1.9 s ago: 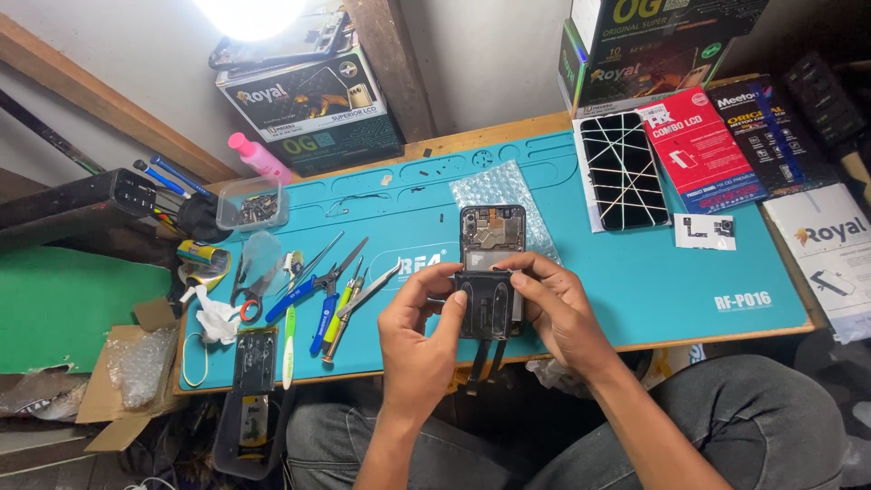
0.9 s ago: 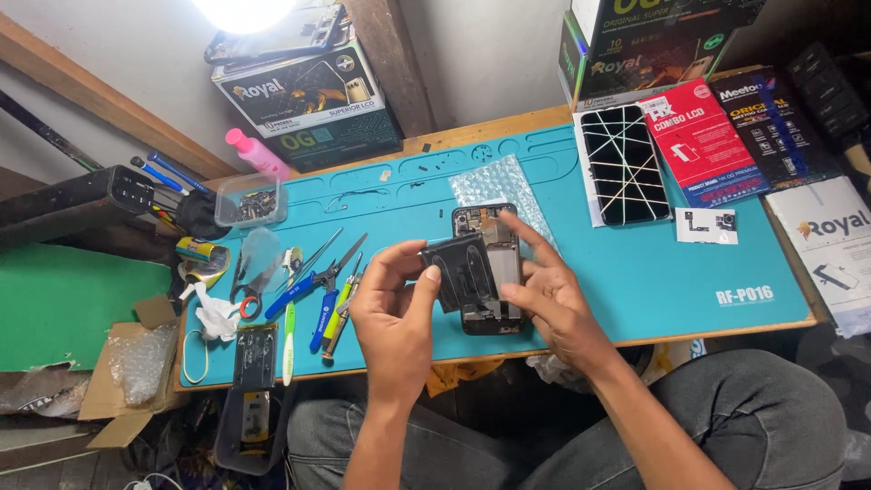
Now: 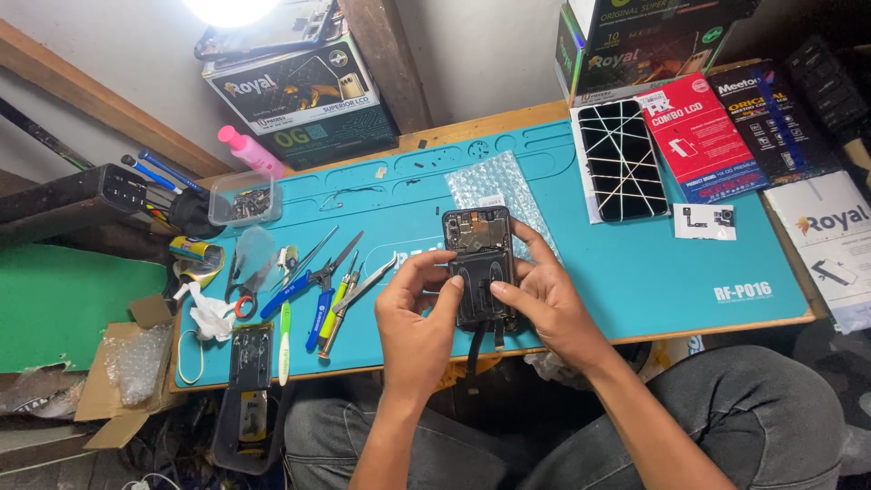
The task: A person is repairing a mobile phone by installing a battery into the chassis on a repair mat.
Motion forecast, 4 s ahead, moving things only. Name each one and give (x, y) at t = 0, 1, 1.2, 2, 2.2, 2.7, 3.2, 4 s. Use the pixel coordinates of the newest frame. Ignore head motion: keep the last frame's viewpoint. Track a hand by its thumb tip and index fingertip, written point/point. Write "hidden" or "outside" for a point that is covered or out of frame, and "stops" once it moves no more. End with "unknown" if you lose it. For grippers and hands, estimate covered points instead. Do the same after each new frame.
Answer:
open phone chassis: (480, 268) (480, 272) (480, 273) (486, 280) (486, 279) (491, 283) (482, 283) (481, 284)
left hand: (457, 285)/(457, 254) (457, 284)/(452, 252) (458, 286)/(447, 249) (461, 271)/(460, 252) (458, 274)/(461, 254) (474, 288)/(466, 257) (452, 276)/(457, 259) (455, 274)/(460, 261)
right hand: (492, 287)/(500, 216) (502, 276)/(500, 219) (501, 276)/(499, 220) (508, 263)/(500, 225) (508, 263)/(503, 224) (503, 268)/(503, 224) (497, 276)/(498, 225) (499, 274)/(491, 236)

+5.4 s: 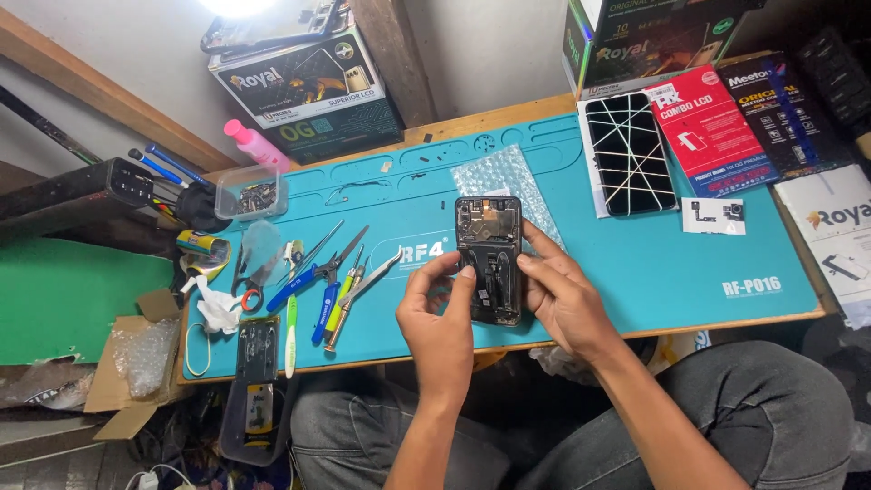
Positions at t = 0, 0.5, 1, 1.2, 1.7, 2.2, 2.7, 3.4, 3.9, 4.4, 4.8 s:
black phone battery: (491, 279) (487, 278) (390, 273) (408, 258) (447, 262) (488, 290) (490, 291) (491, 298) (487, 294) (493, 299) (499, 304)
open phone chassis: (490, 261) (487, 265) (486, 266) (488, 270) (484, 275) (483, 277) (486, 274) (487, 279) (483, 276) (489, 281) (495, 288)
left hand: (470, 273)/(461, 256) (468, 270)/(474, 268) (402, 271)/(406, 229) (402, 265)/(382, 233) (439, 265)/(439, 235) (451, 270)/(465, 252) (433, 274)/(443, 235) (467, 277)/(467, 250) (460, 274)/(464, 246) (464, 282)/(467, 252) (474, 294)/(470, 257)
right hand: (525, 259)/(511, 215) (524, 258)/(512, 218) (526, 259)/(514, 218) (528, 260)/(512, 219) (521, 264)/(501, 223) (524, 263)/(504, 227) (526, 260)/(508, 221) (499, 273)/(490, 224) (498, 272)/(492, 216) (503, 255)/(491, 219) (512, 263)/(497, 229)

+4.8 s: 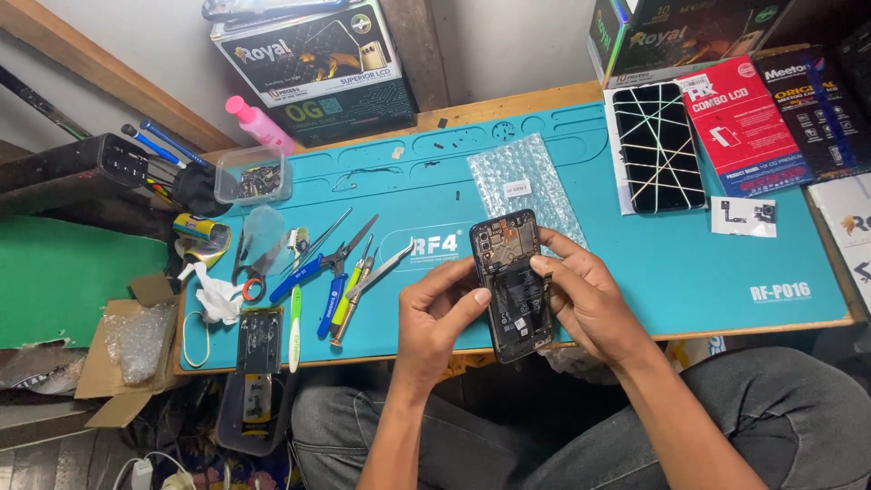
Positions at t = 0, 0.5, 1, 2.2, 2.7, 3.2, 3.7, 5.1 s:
black phone battery: (517, 302) (508, 298) (506, 303) (506, 300) (507, 300) (512, 283) (514, 262) (511, 258)
open phone chassis: (513, 286) (505, 281) (503, 282) (502, 280) (503, 281) (511, 268) (516, 249) (511, 244)
left hand: (493, 292)/(489, 252) (481, 282)/(484, 249) (476, 281)/(485, 259) (475, 274)/(483, 251) (475, 275)/(486, 254) (481, 279)/(481, 247) (489, 275)/(494, 262) (502, 283)/(486, 251)
right hand: (532, 260)/(515, 223) (527, 260)/(512, 222) (515, 273)/(508, 225) (514, 276)/(508, 229) (521, 274)/(513, 227) (533, 269)/(531, 213) (538, 263)/(541, 201) (518, 284)/(541, 195)

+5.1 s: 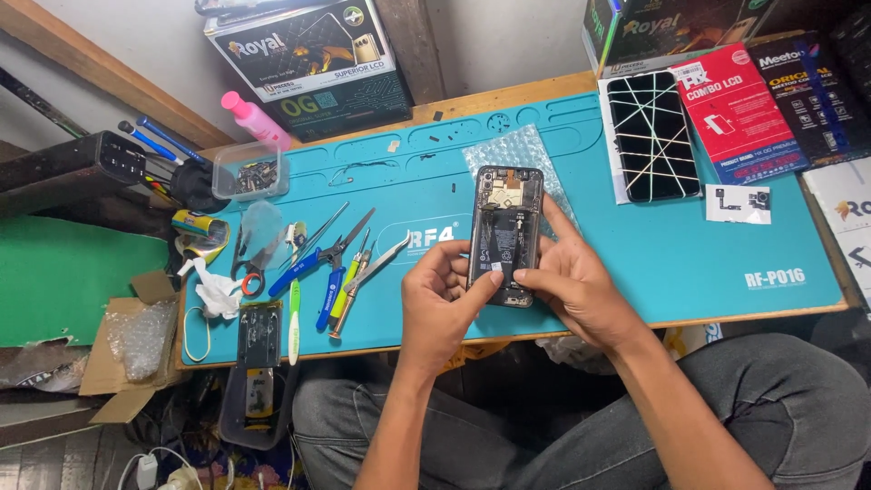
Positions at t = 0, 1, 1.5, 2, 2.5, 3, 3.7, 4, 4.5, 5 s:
black phone battery: (506, 249) (520, 265) (503, 241) (505, 242) (503, 240) (503, 239) (510, 245) (498, 266) (498, 278) (432, 257)
open phone chassis: (506, 235) (515, 251) (504, 230) (506, 231) (506, 229) (506, 231) (513, 232) (502, 246) (496, 249) (547, 212)
left hand: (497, 275)/(481, 243) (489, 288)/(497, 272) (473, 271)/(472, 240) (476, 270)/(473, 239) (471, 266)/(475, 234) (466, 266)/(473, 234) (478, 273)/(478, 241) (463, 251)/(467, 224) (469, 267)/(467, 248) (398, 261)/(384, 241)
right hand: (513, 275)/(536, 187) (505, 270)/(525, 197) (520, 273)/(536, 185) (519, 277)/(541, 184) (526, 266)/(544, 183) (521, 267)/(543, 181) (516, 270)/(551, 184) (525, 255)/(537, 184) (529, 258)/(526, 199) (580, 211)/(568, 164)

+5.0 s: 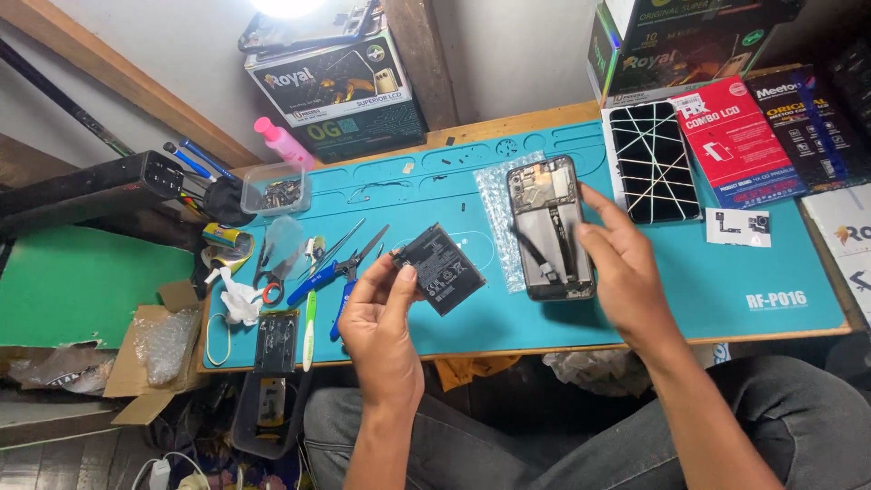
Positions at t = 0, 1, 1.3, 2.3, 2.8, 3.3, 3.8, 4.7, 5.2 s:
black phone battery: (441, 269) (544, 303) (559, 316) (556, 328) (566, 315) (568, 309) (574, 298) stops
left hand: (408, 272)/(397, 254) (514, 291)/(508, 262) (527, 283)/(531, 287) (514, 282)/(522, 299) (526, 289)/(526, 281) (514, 308)/(512, 309) (514, 305)/(516, 294) (518, 299)/(514, 308) (522, 286)/(528, 279)
right hand: (580, 228)/(570, 185) (537, 293)/(523, 268) (539, 308)/(537, 295) (540, 323)/(521, 287) (547, 307)/(531, 274) (552, 299)/(539, 264) (563, 286)/(556, 250) (558, 296)/(552, 259) (558, 292)/(555, 257)

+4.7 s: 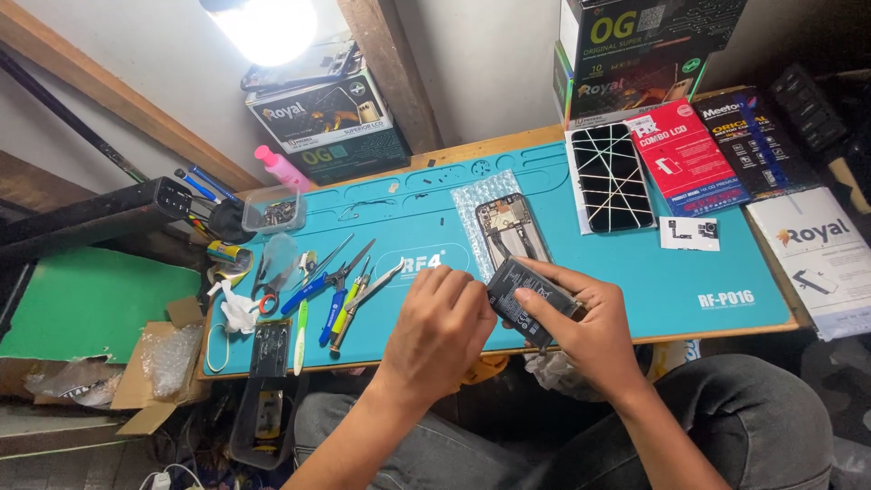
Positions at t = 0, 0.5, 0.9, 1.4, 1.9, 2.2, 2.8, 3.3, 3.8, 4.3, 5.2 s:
black phone battery: (533, 302) (534, 301) (528, 301) (529, 312) (528, 317) (526, 319) (525, 327) (526, 325) (523, 327) (522, 318) (529, 308)
left hand: (484, 300)/(479, 307) (486, 287)/(490, 280) (479, 282)/(490, 287) (489, 290)/(491, 289) (494, 293)/(497, 290) (488, 288)/(493, 292) (484, 291)/(496, 293) (485, 292)/(494, 293) (483, 284)/(490, 296) (480, 276)/(485, 290) (464, 271)/(477, 277)
right hand: (518, 296)/(514, 263) (517, 291)/(517, 261) (519, 292)/(514, 267) (512, 304)/(511, 281) (506, 310)/(501, 279) (507, 315)/(500, 284) (510, 324)/(506, 295) (511, 323)/(511, 296) (508, 318)/(501, 296) (507, 312)/(501, 293) (519, 298)/(516, 277)

